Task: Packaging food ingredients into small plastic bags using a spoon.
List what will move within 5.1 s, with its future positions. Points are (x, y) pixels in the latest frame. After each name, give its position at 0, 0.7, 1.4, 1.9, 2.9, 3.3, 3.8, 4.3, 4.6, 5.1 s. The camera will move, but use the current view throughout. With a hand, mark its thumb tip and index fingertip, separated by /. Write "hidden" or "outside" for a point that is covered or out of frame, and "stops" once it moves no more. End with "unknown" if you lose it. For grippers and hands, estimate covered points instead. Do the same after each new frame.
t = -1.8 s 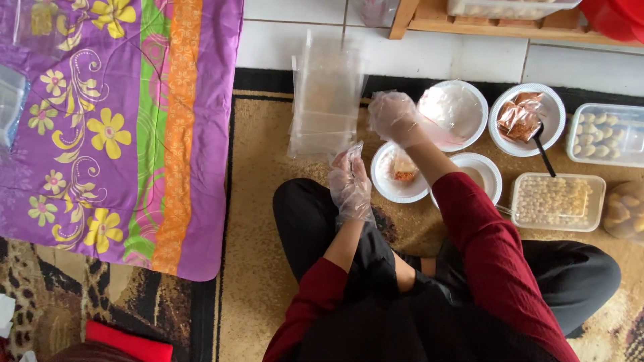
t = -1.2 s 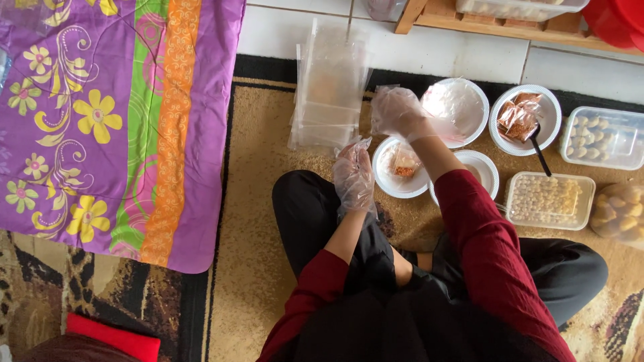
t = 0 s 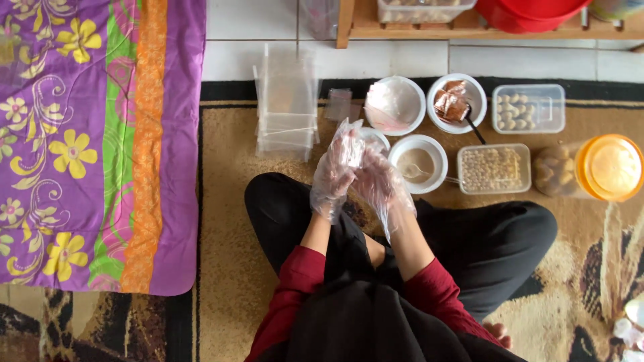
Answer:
small clear plastic bag: (350, 152) (419, 209) (432, 232) (400, 197) (366, 146) (402, 193) (448, 245) (492, 244) (499, 230) (510, 262)
white plastic spoon: hidden outside outside outside (430, 36) (487, 237) (558, 350) (624, 354) (639, 340) (595, 312)
left hand: (362, 167)/(347, 133) (416, 238)/(417, 184) (449, 278)/(440, 224) (409, 241)/(395, 182) (393, 156)/(372, 121) (434, 201)/(409, 166) (478, 255)/(468, 213) (512, 253)/(520, 218) (507, 238)/(517, 207) (500, 274)/(511, 268)
right hand: (368, 149)/(362, 146) (418, 195)/(417, 195) (463, 215)/(432, 201) (446, 188)/(439, 181) (483, 39)/(490, 79) (543, 238)/(517, 229) (571, 306)/(554, 288) (623, 296)/(615, 287) (592, 288)/(586, 274) (563, 280)/(532, 268)

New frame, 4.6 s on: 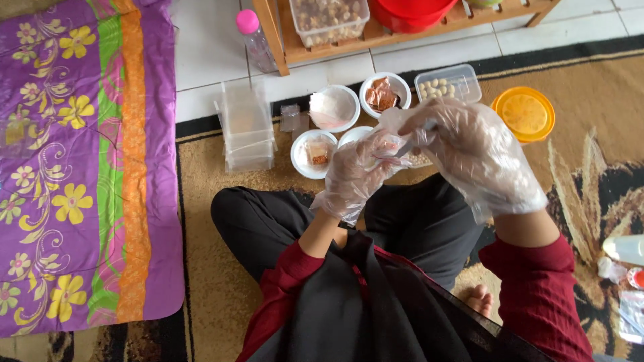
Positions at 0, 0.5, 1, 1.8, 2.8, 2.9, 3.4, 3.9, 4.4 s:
small clear plastic bag: (388, 153) (393, 169) (383, 185) (334, 178) (326, 180) (326, 180) (329, 182) (326, 181) (365, 175)
white plastic spoon: (408, 145) (406, 153) (403, 161) (465, 144) (479, 139) (492, 138) (606, 122) (543, 167) (410, 172)
clear rectangular container lid: (425, 147) (425, 147) (425, 147) (425, 147) (447, 120) (452, 117) (570, 55) (530, 123) (526, 123)
left hand: (401, 161)/(390, 128) (386, 179)/(399, 175) (368, 191)/(395, 172) (341, 182)/(337, 166) (317, 178)/(322, 169) (317, 179)/(322, 170) (323, 177)/(328, 171) (316, 178)/(325, 168) (352, 171)/(362, 152)
right hand: (403, 140)/(402, 134) (401, 150)/(392, 156) (411, 149)/(407, 150) (411, 173)/(425, 156) (436, 129)/(442, 118) (450, 130)/(449, 119) (563, 90)/(556, 68) (483, 141)/(499, 122) (384, 180)/(379, 158)

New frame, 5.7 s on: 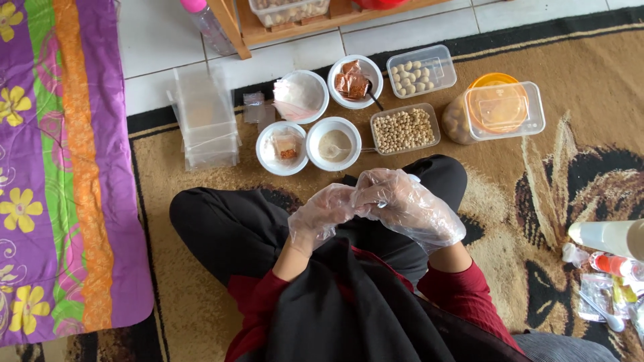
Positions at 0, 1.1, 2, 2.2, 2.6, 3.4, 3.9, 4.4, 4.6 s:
small clear plastic bag: (352, 199) (361, 142) (376, 127) (374, 125) (377, 125) (375, 128) (380, 126) stops
white plastic spoon: (399, 188) (426, 122) (426, 119) (420, 118) (420, 119) (428, 118) (430, 118) (417, 113) (436, 114)
left hand: (346, 219)/(353, 203) (371, 152)/(365, 135) (389, 136)/(383, 124) (388, 133)/(381, 117) (389, 132)/(381, 114) (388, 129)/(379, 113) stops
right hand: (355, 210)/(359, 214) (433, 111)/(436, 114) (442, 111)/(441, 117) (442, 111)/(442, 115) (438, 112)/(439, 116) (440, 119)/(445, 117) (443, 117)/(453, 122) (435, 109)/(440, 113) (446, 111)/(448, 113)

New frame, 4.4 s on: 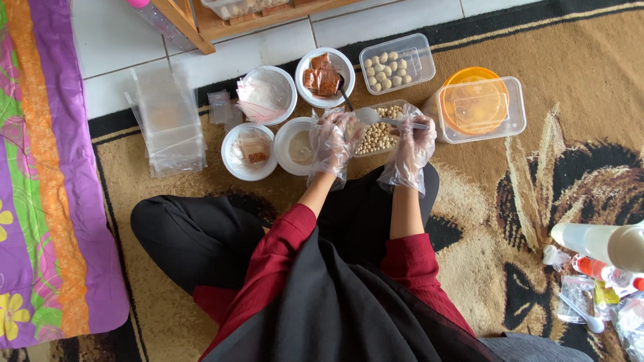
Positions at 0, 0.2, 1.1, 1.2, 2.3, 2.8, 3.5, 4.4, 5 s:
white plastic spoon: (386, 121) (409, 120) (400, 120) (401, 120) (397, 109) (412, 107) (418, 91) (406, 110) (404, 121)
left hand: (363, 131)/(353, 116) (362, 131)/(354, 116) (363, 134)/(355, 116) (364, 135)/(355, 118) (363, 131)/(345, 119) (372, 142)/(358, 115) (371, 130)/(356, 108) (373, 141)/(357, 112) (372, 142)/(361, 113)
right hand: (405, 116)/(410, 120) (418, 117)/(421, 118) (413, 122)/(422, 122) (412, 122)/(422, 122) (414, 110)/(407, 108) (368, 95)/(370, 92) (361, 93)/(371, 92) (410, 100)/(408, 109) (417, 113)/(416, 118)

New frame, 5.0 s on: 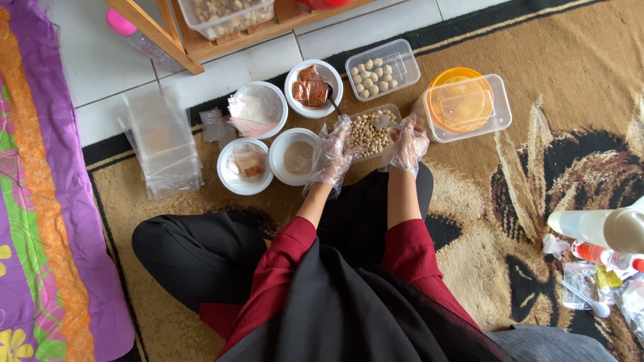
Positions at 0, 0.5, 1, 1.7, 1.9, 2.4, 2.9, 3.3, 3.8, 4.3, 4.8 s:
white plastic spoon: (394, 126) (390, 128) (382, 132) (387, 137) (385, 134) (386, 126) (370, 136) (381, 130) (382, 126) (374, 131) (382, 131)
left hand: (365, 149)/(352, 122) (358, 146)/(350, 136) (361, 143)/(346, 128) (358, 146)/(345, 135) (364, 148)/(346, 130) (363, 142)/(348, 131) (356, 149)/(345, 136) (360, 146)/(349, 134) (356, 147)/(346, 134) (359, 147)/(347, 130) (356, 138)/(340, 122)
right hand: (406, 117)/(405, 122) (407, 123)/(409, 129) (404, 127)/(404, 131) (399, 129)/(393, 138) (396, 120)/(394, 124) (408, 120)/(404, 122) (384, 120)/(383, 127) (397, 120)/(395, 122) (400, 124)/(401, 124) (394, 127)/(394, 128) (396, 121)/(404, 120)

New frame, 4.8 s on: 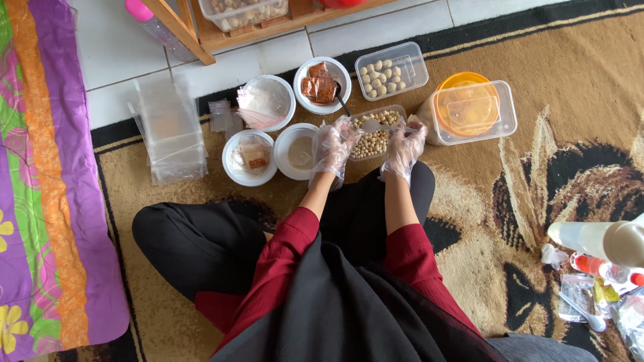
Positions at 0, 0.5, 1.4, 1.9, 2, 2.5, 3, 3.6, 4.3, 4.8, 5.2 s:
white plastic spoon: (386, 128) (382, 124) (383, 123) (383, 126) (383, 127) (376, 130) (390, 128) (381, 123) (372, 129) stops
left hand: (360, 134)/(345, 118) (357, 136)/(343, 121) (355, 128)/(341, 119) (361, 136)/(345, 117) (362, 136)/(346, 116) (354, 132)/(340, 117) (363, 140)/(350, 127) (359, 139)/(348, 124) (351, 127)/(337, 124) (342, 130)/(332, 122) (354, 130)/(340, 122)
right hand: (401, 118)/(409, 119) (400, 122)/(403, 121) (400, 126)/(408, 124) (405, 128)/(412, 128) (403, 127)/(412, 127) (391, 128)/(396, 128) (403, 126)/(404, 126) (401, 124)/(402, 123) (390, 130)/(392, 129) (392, 130)/(394, 127) (393, 119)/(390, 120)

